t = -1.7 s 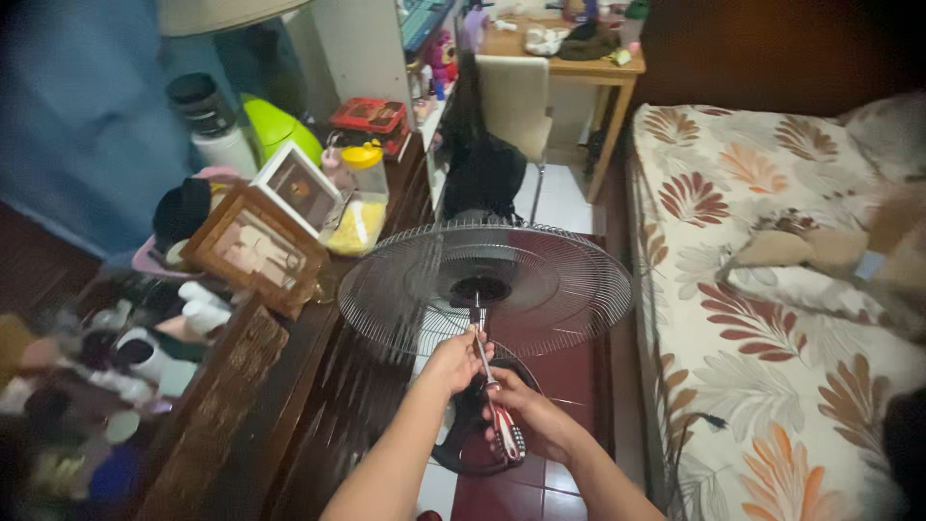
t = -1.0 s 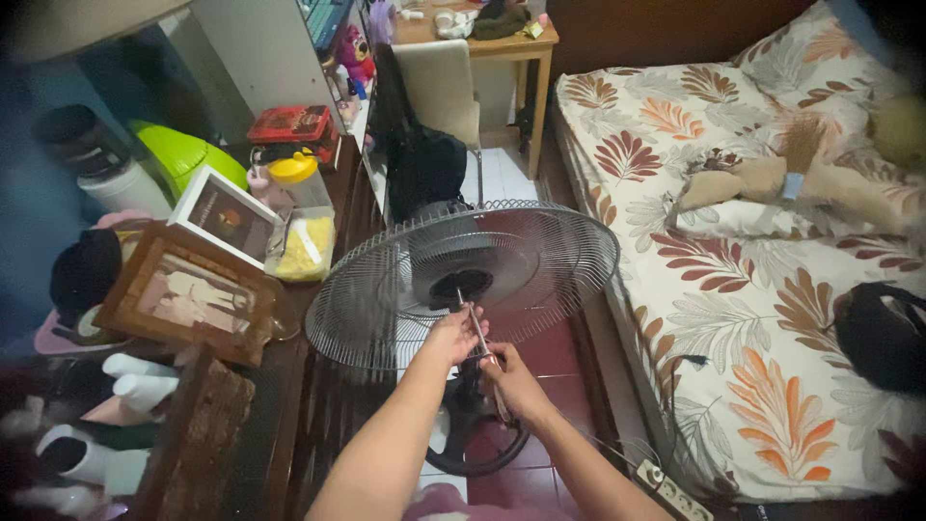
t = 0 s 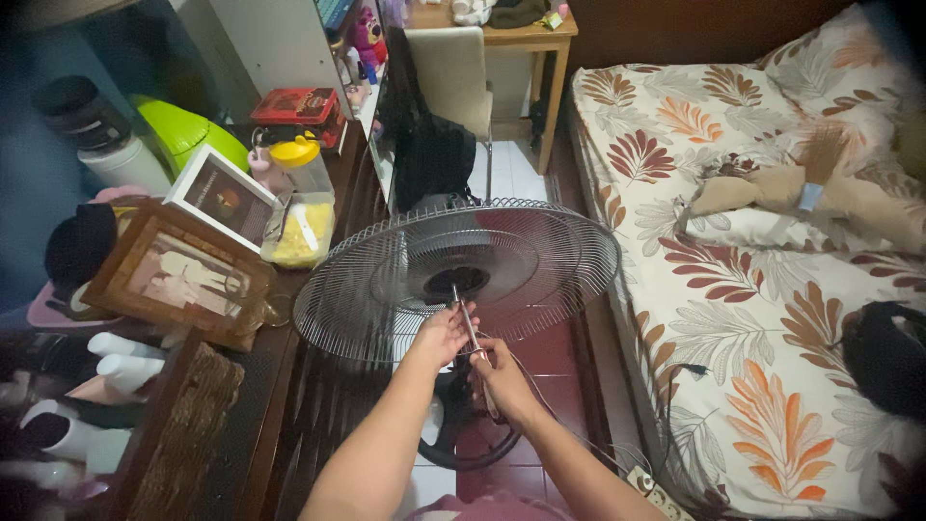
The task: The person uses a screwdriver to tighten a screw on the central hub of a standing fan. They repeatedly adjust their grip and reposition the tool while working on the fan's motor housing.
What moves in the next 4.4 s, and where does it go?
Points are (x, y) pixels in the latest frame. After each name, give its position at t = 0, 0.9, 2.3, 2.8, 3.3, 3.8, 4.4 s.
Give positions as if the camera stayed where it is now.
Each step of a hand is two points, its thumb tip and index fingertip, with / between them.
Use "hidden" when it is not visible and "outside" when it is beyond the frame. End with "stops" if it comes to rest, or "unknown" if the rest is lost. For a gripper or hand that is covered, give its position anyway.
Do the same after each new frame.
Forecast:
screwdriver with red, white and black handle: (480, 360) (473, 364) (460, 362) (464, 359) (467, 360) (462, 360) (461, 366)
left hand: (453, 305)/(462, 306) (417, 351)/(425, 359) (374, 344)/(385, 345) stops
right hand: (473, 358)/(474, 347) (466, 360)/(468, 350) (458, 352)/(456, 363) (455, 351)/(464, 361) (455, 352)/(458, 362) (452, 357)/(459, 377) (456, 350)/(455, 368)

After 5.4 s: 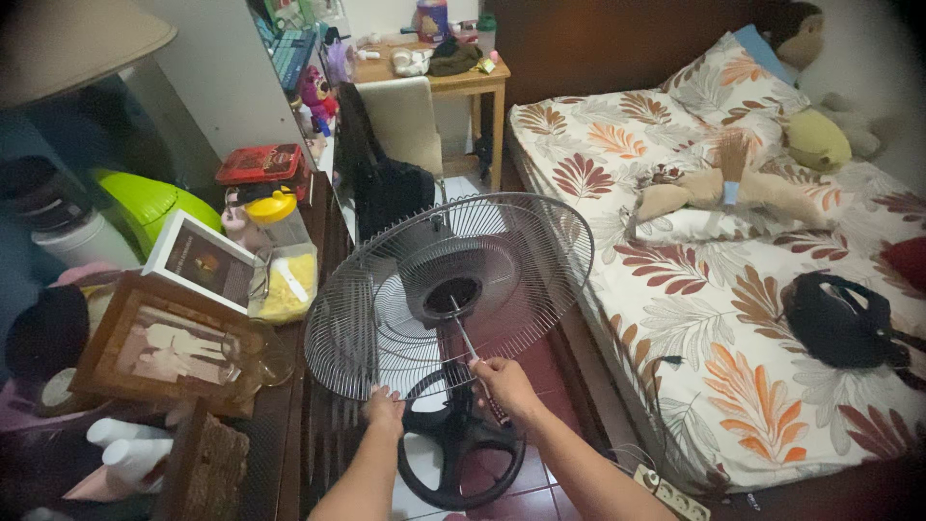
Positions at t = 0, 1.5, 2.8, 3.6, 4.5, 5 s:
screwdriver with red, white and black handle: (480, 370) (490, 371) (487, 360) (479, 358) (488, 350) (495, 350)
left hand: (374, 379)/(387, 379) (391, 377)/(396, 386) (361, 379)/(376, 395) (359, 373)/(376, 381) stops
right hand: (473, 363)/(474, 380) (478, 366)/(487, 383) (486, 350)/(486, 365) (473, 345)/(475, 368) (468, 329)/(462, 301) (476, 335)/(468, 305)

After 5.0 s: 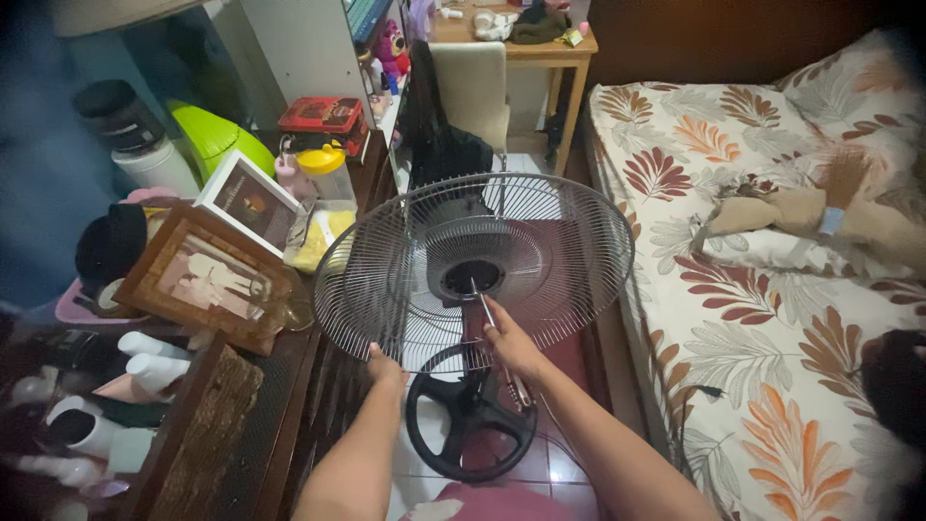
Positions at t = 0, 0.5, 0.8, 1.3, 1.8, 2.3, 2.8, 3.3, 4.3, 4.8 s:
screwdriver with red, white and black handle: (503, 349) (521, 364) (516, 367) (506, 401) (503, 413) (514, 419) (518, 413) (520, 413) (526, 426) (523, 430)
standing fan with wire guard: (472, 278) (473, 278) (474, 279) (479, 296) stops
left hand: (372, 339)/(392, 353) (371, 341)/(390, 353) (374, 342)/(391, 358) (375, 347)/(388, 358) (454, 338)/(469, 346) (457, 344)/(467, 342) (462, 342)/(471, 342) (464, 343)/(473, 343) (469, 357)/(469, 344) (472, 356)/(470, 342)
right hand: (487, 330)/(487, 297) (503, 339)/(503, 307) (498, 344)/(497, 311) (483, 370)/(481, 337) (480, 380)/(476, 345) (489, 387)/(481, 358) (492, 388)/(482, 356) (491, 386)/(480, 354) (490, 392)/(478, 354) (493, 393)/(481, 362)

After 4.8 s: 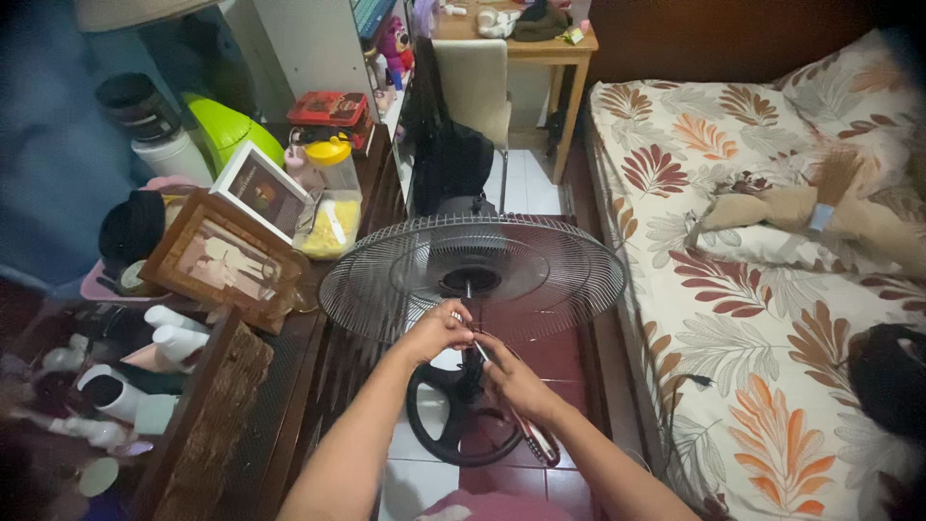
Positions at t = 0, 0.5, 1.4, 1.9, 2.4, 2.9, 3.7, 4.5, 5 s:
screwdriver with red, white and black handle: (514, 401) (511, 397) (511, 383) (493, 380) (481, 361) (481, 352) (487, 350) (479, 347) (478, 349)
left hand: (469, 334)/(468, 321) (471, 328)/(470, 317) (393, 322)/(406, 332) (384, 329)/(398, 343) (376, 328)/(390, 342) (380, 333)/(398, 344) (379, 332)/(396, 341) (379, 327)/(397, 337) (395, 329)/(409, 350)
right hand: (487, 366)/(477, 338) (488, 357)/(482, 329) (491, 343)/(486, 316) (479, 338)/(479, 314) (471, 318)/(472, 297) (469, 313)/(469, 291) (473, 311)/(475, 288) (469, 305)/(469, 308) (474, 308)/(465, 309)

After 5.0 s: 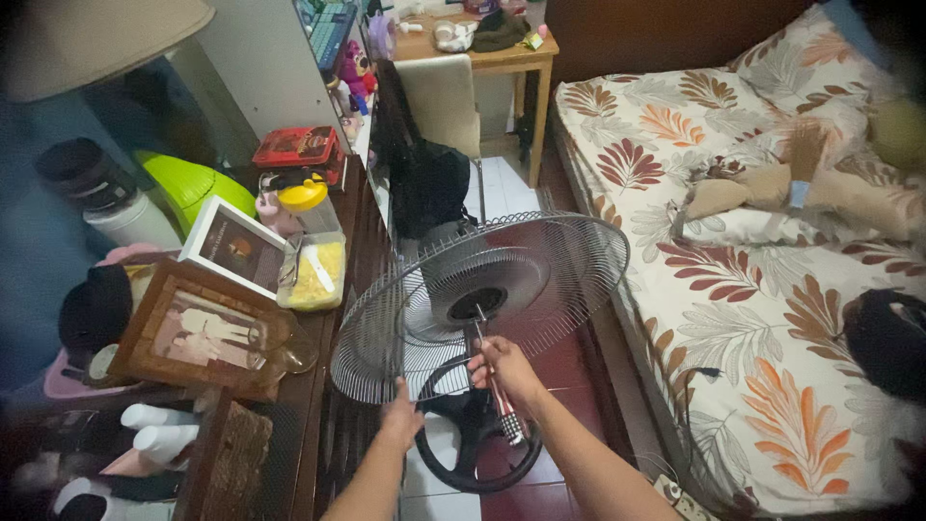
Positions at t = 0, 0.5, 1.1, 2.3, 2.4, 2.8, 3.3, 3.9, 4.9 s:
left hand: (404, 374)/(421, 393) (476, 333)/(484, 348) (476, 330)/(481, 335) stops
right hand: (486, 344)/(476, 345) (485, 343)/(471, 349) (485, 340)/(475, 349) (501, 381)/(500, 380) (502, 380)/(498, 379) (500, 379)/(496, 398) (501, 381)/(496, 399) (491, 387)/(494, 403) (502, 380)/(495, 400)

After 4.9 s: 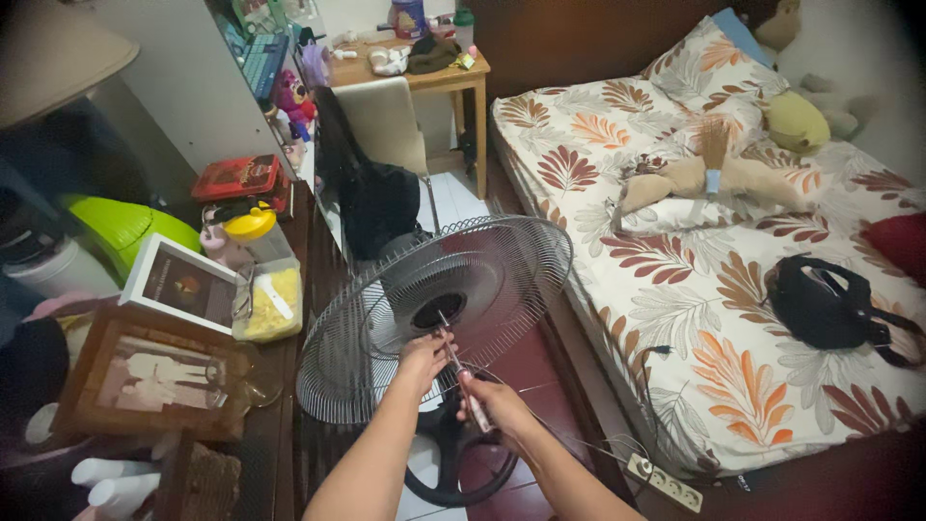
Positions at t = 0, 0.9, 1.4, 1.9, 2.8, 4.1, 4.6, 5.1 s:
screwdriver with red, white and black handle: (466, 379) (468, 378) (465, 382) (471, 380) (469, 388) outside outside outside
left hand: (442, 337)/(444, 334) (441, 337)/(445, 335) (442, 338)/(446, 335) (442, 336)/(447, 334) (435, 347)/(435, 343) outside outside outside
right hand: (468, 377)/(465, 397) (466, 379)/(463, 395) (462, 377)/(466, 400) (467, 377)/(468, 394) (468, 382)/(471, 403) outside outside outside

